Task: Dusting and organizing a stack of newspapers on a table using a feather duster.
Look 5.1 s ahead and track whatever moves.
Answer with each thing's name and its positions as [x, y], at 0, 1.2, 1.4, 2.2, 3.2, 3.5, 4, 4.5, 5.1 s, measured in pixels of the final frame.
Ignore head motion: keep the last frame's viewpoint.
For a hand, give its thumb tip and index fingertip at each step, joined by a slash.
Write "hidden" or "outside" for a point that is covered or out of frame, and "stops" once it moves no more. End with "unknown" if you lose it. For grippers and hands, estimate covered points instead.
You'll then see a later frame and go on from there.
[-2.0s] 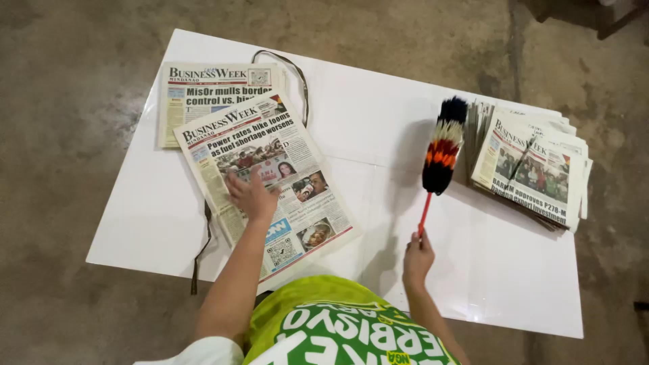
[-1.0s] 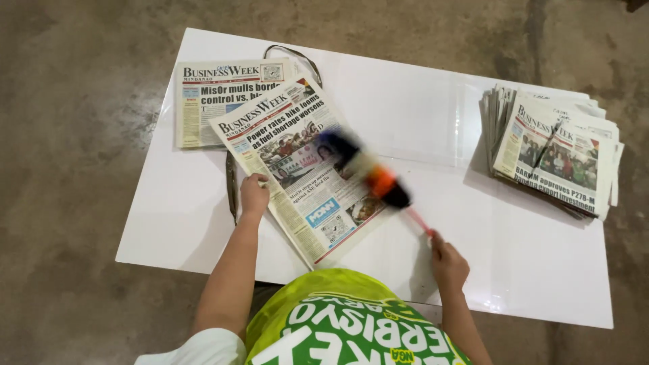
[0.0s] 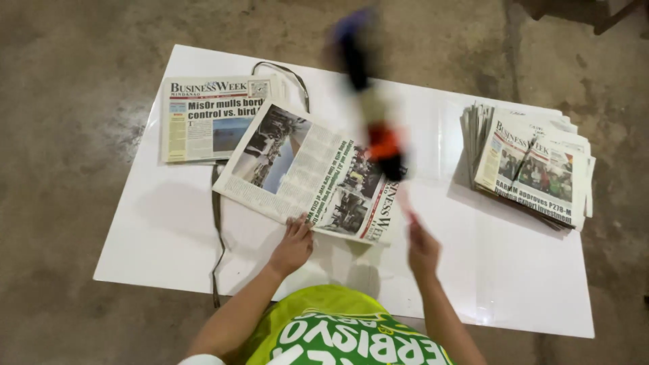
multicolored feather duster with red handle: [381, 137] [385, 151] [409, 152] [365, 171] [564, 157] [624, 175] [428, 171] [421, 163] [421, 161]
newspaper with "Power rates hike looms" headline: [309, 174] [312, 198] [311, 200] [350, 157] [576, 155] [556, 153] [540, 153] stops
newspaper with "MisOr mulls border control" headline: [218, 119] [218, 119] [218, 119] [218, 119] [218, 119] [218, 119] [218, 119] [236, 116] [318, 140]
left hand: [313, 242]/[310, 229] [268, 223]/[256, 224] [268, 220]/[257, 221] [296, 177]/[296, 166] [509, 156]/[502, 152] [493, 151]/[482, 142] [380, 123]/[382, 111] [291, 149]/[291, 142] [339, 152]/[343, 148]
right hand: [412, 228]/[413, 216] [410, 227]/[410, 223] [411, 227]/[408, 227] [409, 246]/[410, 241] [555, 242]/[542, 243] [570, 245]/[560, 248] [465, 240]/[457, 250] [411, 235]/[406, 240] [413, 228]/[407, 241]

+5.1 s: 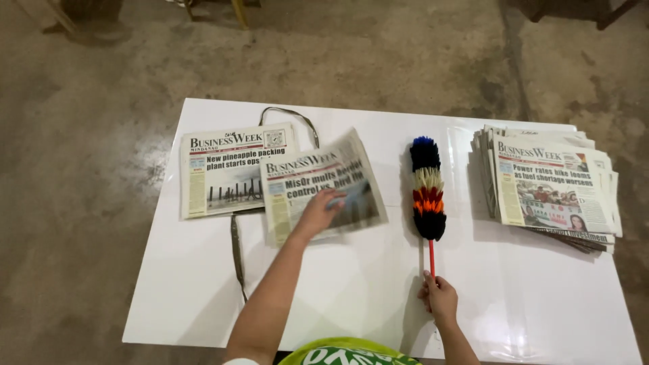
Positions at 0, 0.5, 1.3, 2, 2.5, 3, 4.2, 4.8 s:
multicolored feather duster with red handle: [429, 201] [434, 201] [388, 185] [359, 126] [450, 145] [454, 205] [473, 174] [352, 218]
newspaper with "MisOr mulls border control" headline: [321, 190] [328, 217] [373, 253] [315, 203] [359, 230] [347, 209] [357, 104] [340, 208]
left hand: [343, 203]/[347, 196] [295, 246]/[269, 221] [322, 255]/[322, 254] [328, 239]/[352, 227] [323, 250]/[323, 244] [294, 240]/[293, 241] [313, 164]/[314, 152] [358, 288]/[360, 273]
right hand: [428, 272]/[423, 286] [433, 272]/[426, 284] [402, 267]/[396, 274] [364, 244]/[381, 250] [403, 250]/[422, 252] [428, 272]/[423, 266] [460, 255]/[439, 258] [406, 277]/[405, 261]

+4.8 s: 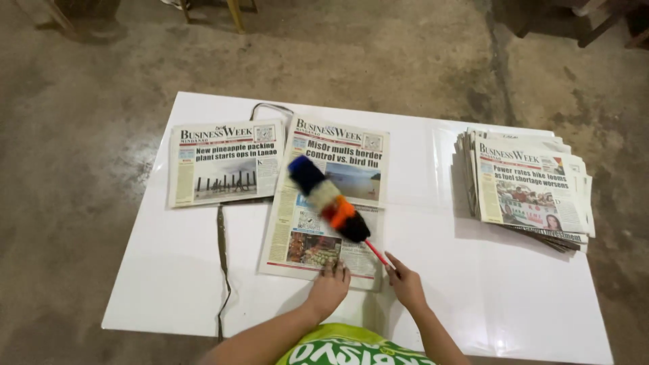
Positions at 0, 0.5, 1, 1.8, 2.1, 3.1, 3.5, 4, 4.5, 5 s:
multicolored feather duster with red handle: [338, 211] [409, 177] [415, 186] [457, 187] [427, 173] [272, 226] [444, 182] [460, 182] [483, 148] [507, 149]
newspaper with "MisOr mulls border control" headline: [327, 201] [327, 203] [336, 207] [337, 207] [332, 215] [336, 209] [338, 209] [334, 212] [334, 214] [341, 221]
left hand: [341, 280]/[344, 266] [336, 272]/[339, 276] [365, 274]/[344, 272] [240, 284]/[234, 283] [212, 239]/[223, 237] [235, 227]/[230, 229] [237, 226]/[233, 228] [229, 219]/[210, 204] [355, 215]/[349, 197] [392, 213]/[399, 192]
right hand: [388, 270]/[388, 254] [414, 242]/[405, 245] [404, 250]/[392, 255] [444, 254]/[451, 256] [419, 257]/[431, 251] [347, 259]/[339, 243] [431, 251]/[438, 258] [444, 261]/[453, 262] [439, 245]/[453, 250] [438, 240]/[437, 241]

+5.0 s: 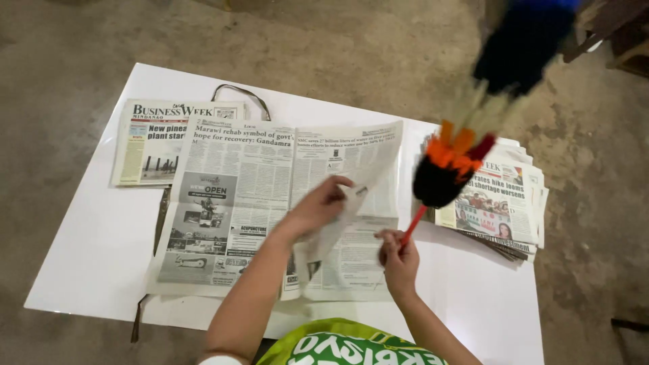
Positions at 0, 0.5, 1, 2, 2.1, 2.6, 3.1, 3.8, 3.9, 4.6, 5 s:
multicolored feather duster with red handle: [456, 150] [317, 192] [403, 176] [307, 179] [235, 215] [398, 176] [314, 204] [346, 193] [396, 179] [422, 168] [435, 141]
newspaper with "MisOr mulls border control" headline: [289, 211] [289, 213] [296, 214] [308, 207] [302, 209] [304, 208] [302, 205] [302, 201] [304, 200] [306, 199] [310, 200]
left hand: [339, 207]/[348, 186] [177, 219]/[177, 226] [194, 213]/[176, 210] [201, 205]/[192, 195] [199, 204]/[191, 194] [202, 200]/[194, 194] [195, 198]/[189, 195] [189, 195]/[188, 196] [190, 194]/[189, 197] [248, 219]/[244, 203] [297, 230]/[300, 215]
right hand: [385, 236]/[384, 237] [353, 253]/[356, 255] [389, 239]/[387, 240] [320, 260]/[321, 243] [300, 270]/[292, 246] [383, 245]/[391, 229] [355, 264]/[353, 246] [383, 256]/[386, 245] [403, 243]/[409, 250] [413, 241]/[413, 249] [374, 229]/[371, 222]

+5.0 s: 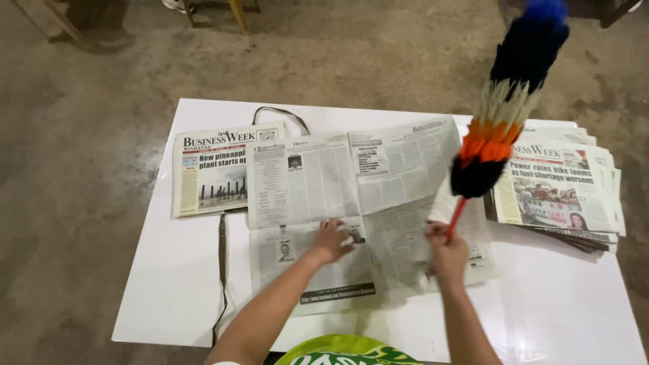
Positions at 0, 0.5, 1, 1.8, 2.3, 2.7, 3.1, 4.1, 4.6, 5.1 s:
multicolored feather duster with red handle: [489, 142] [421, 148] [348, 195] [377, 183] [447, 187] [422, 211] [300, 199] [458, 186] [460, 141] [478, 136]
newspaper with "MisOr mulls border control" headline: [360, 215] [335, 222] [341, 221] [353, 211] [347, 209] [349, 211] [349, 211] [351, 220] [356, 230] [303, 241]
left hand: [349, 245]/[349, 230] [309, 210]/[300, 198] [244, 238]/[233, 238] [255, 207]/[243, 210] [248, 218]/[239, 219] [247, 224]/[234, 216] [243, 221]/[242, 219] [294, 244]/[270, 218] [422, 241]/[403, 214] [294, 238]/[278, 231]
right hand: [434, 238]/[428, 231] [399, 235]/[386, 246] [358, 271]/[360, 262] [401, 255]/[401, 242] [440, 253]/[443, 248] [447, 274]/[450, 269] [355, 249]/[350, 243] [462, 264]/[466, 261] [437, 263]/[446, 260] [442, 230]/[435, 243]

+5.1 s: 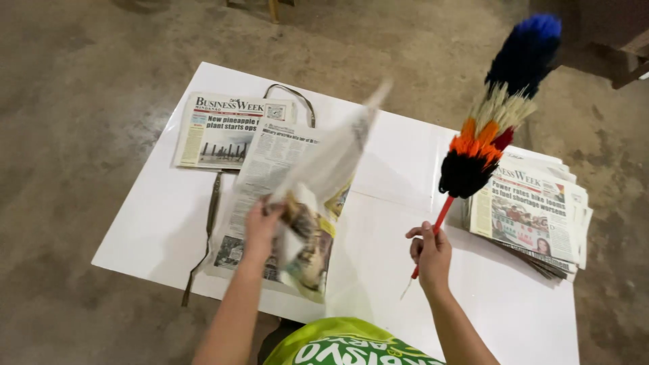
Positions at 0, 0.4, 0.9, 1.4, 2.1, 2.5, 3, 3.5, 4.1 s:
multicolored feather duster with red handle: [481, 140] [357, 182] [389, 180] [315, 183] [410, 182] [308, 217] [399, 199] [448, 185] [417, 192]
newspaper with "MisOr mulls border control" headline: [296, 208] [290, 203] [293, 212] [304, 186] [330, 185] [333, 210] [369, 204] [373, 224] [350, 195]
left hand: [288, 202]/[275, 194] [237, 197]/[221, 185] [258, 184]/[241, 173] [291, 222]/[294, 219] [251, 220]/[253, 210] [262, 217]/[264, 213] [348, 197]/[351, 195] [331, 208]/[318, 183] [300, 207]/[298, 214]
right hand: [428, 224]/[419, 234] [362, 253]/[359, 248] [390, 244]/[394, 231] [338, 252]/[338, 236] [412, 248]/[416, 234] [361, 261]/[358, 244] [432, 261]/[431, 245] [454, 248]/[457, 242] [431, 256]/[431, 247]

